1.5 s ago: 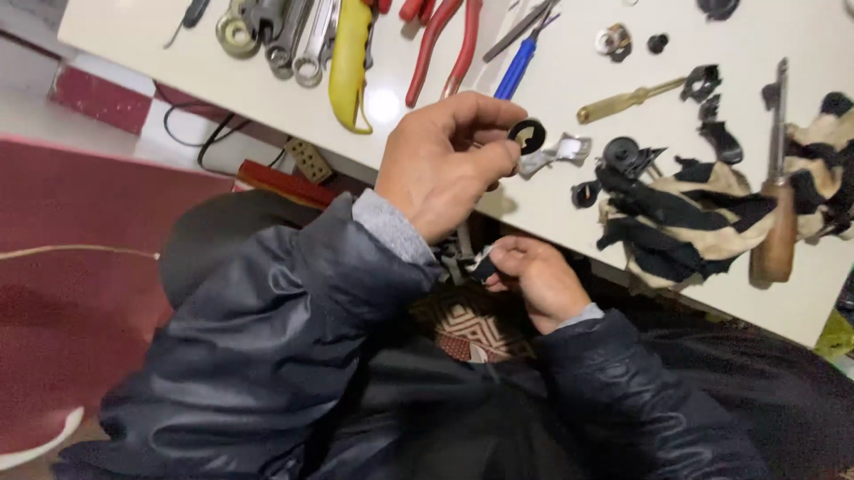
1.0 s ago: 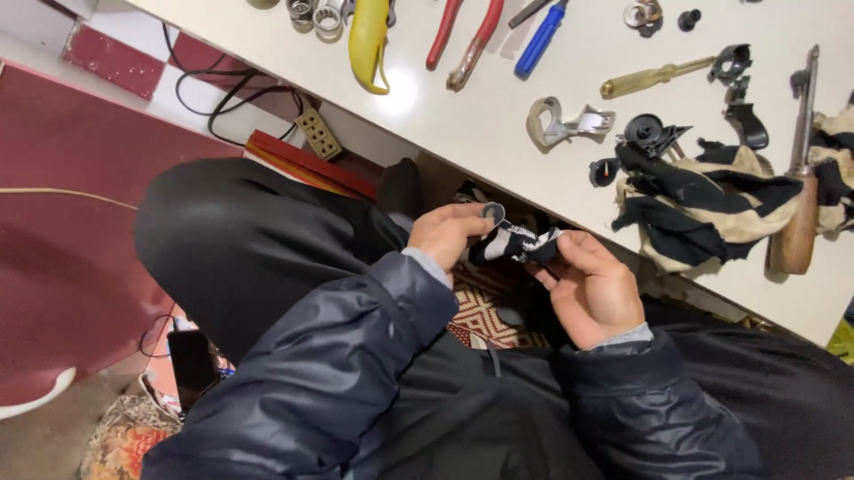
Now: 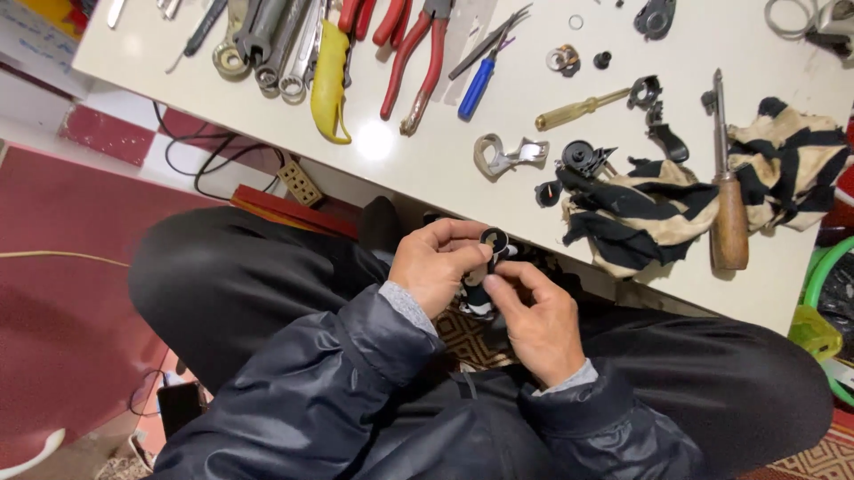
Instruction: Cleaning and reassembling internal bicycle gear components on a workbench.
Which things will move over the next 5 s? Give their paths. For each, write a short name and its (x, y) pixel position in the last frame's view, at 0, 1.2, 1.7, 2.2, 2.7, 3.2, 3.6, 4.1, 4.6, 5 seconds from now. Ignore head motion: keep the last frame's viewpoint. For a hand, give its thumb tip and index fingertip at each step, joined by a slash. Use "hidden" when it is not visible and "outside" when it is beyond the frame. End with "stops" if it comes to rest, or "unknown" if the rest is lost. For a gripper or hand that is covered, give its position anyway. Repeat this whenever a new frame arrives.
small round black gear cap: (494, 241) (611, 229) (620, 229) (693, 144) (697, 121) (685, 108) (679, 108) hidden hidden hidden
black and white striped cloth: (483, 293) (600, 270) (598, 270) (635, 221) (644, 192) (642, 178) (635, 183) (635, 182) (632, 186) (631, 189)
left hand: (489, 257)/(487, 233) (607, 241)/(615, 222) (609, 242)/(619, 216) (673, 144)/(684, 122) (674, 128)/(680, 111) (667, 113)/(666, 102) (664, 118)/(668, 108) (661, 118)/(671, 109) (664, 125)/(671, 108) (657, 135)/(666, 117)
right hand: (491, 278)/(495, 269) (622, 250)/(624, 227) (628, 236)/(638, 224) (685, 160)/(699, 148) (699, 129)/(701, 115) (707, 99)/(693, 102) (695, 105)/(678, 119) (674, 119)/(685, 119) (687, 109)/(680, 117) (688, 112)/(675, 130)

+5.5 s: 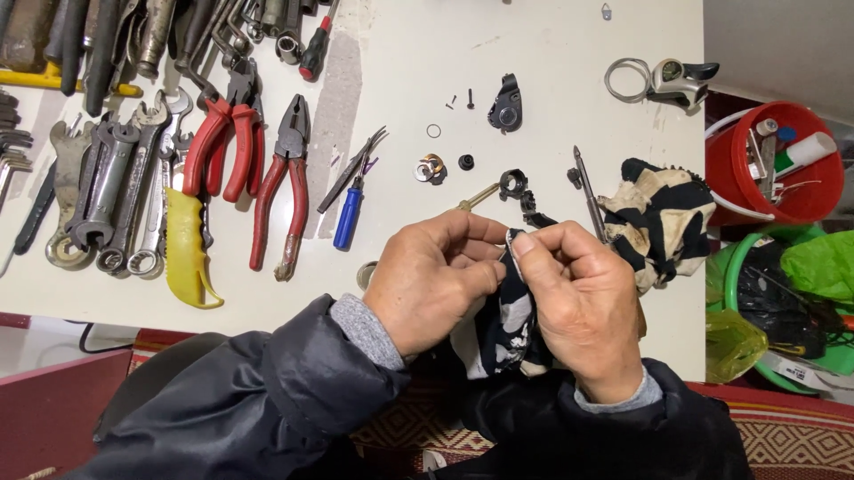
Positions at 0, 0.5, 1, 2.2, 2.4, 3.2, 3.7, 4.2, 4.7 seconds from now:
left hand: (500, 270)/(507, 239) (500, 268)/(505, 244) (490, 261)/(495, 261) (507, 279)/(504, 263) (500, 260)/(495, 261) (497, 252)/(499, 260) (500, 264)/(497, 254) (495, 260)/(502, 246) (494, 259)/(499, 251)
right hand: (521, 241)/(518, 264) (518, 253)/(516, 259) (514, 263)/(520, 240) (527, 252)/(517, 260) (518, 264)/(519, 243) (522, 254)/(517, 252) (525, 260)/(528, 245) (515, 273)/(526, 248) (531, 263)/(522, 243)

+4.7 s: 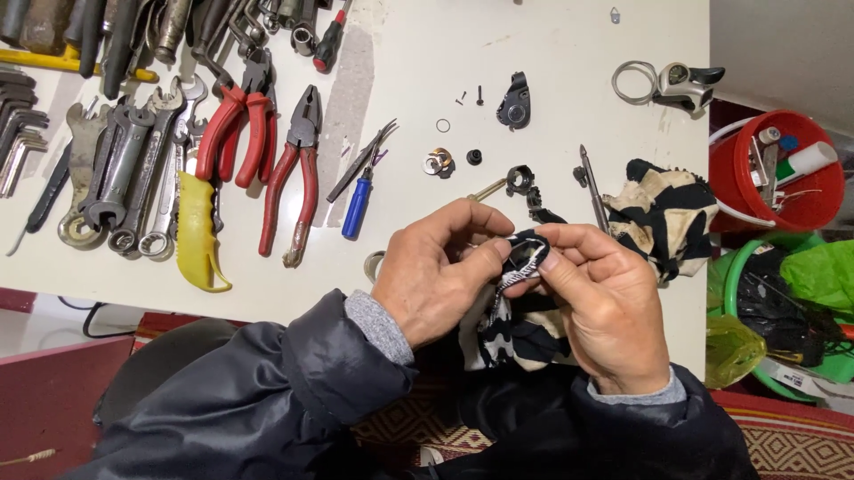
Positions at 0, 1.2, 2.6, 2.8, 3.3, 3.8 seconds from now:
small round black gear cap: (524, 251) (491, 315) (519, 255) (520, 245) (518, 248) (513, 249)
black and white striped cloth: (499, 313) (484, 361) hidden hidden hidden hidden
left hand: (504, 246)/(509, 240) (484, 313)/(475, 313) (497, 247)/(510, 248) (496, 241)/(508, 238) (494, 243)/(508, 241) (490, 244)/(503, 243)
right hand: (540, 253)/(531, 234) (503, 343)/(496, 339) (511, 277)/(516, 233) (514, 265)/(517, 221) stops

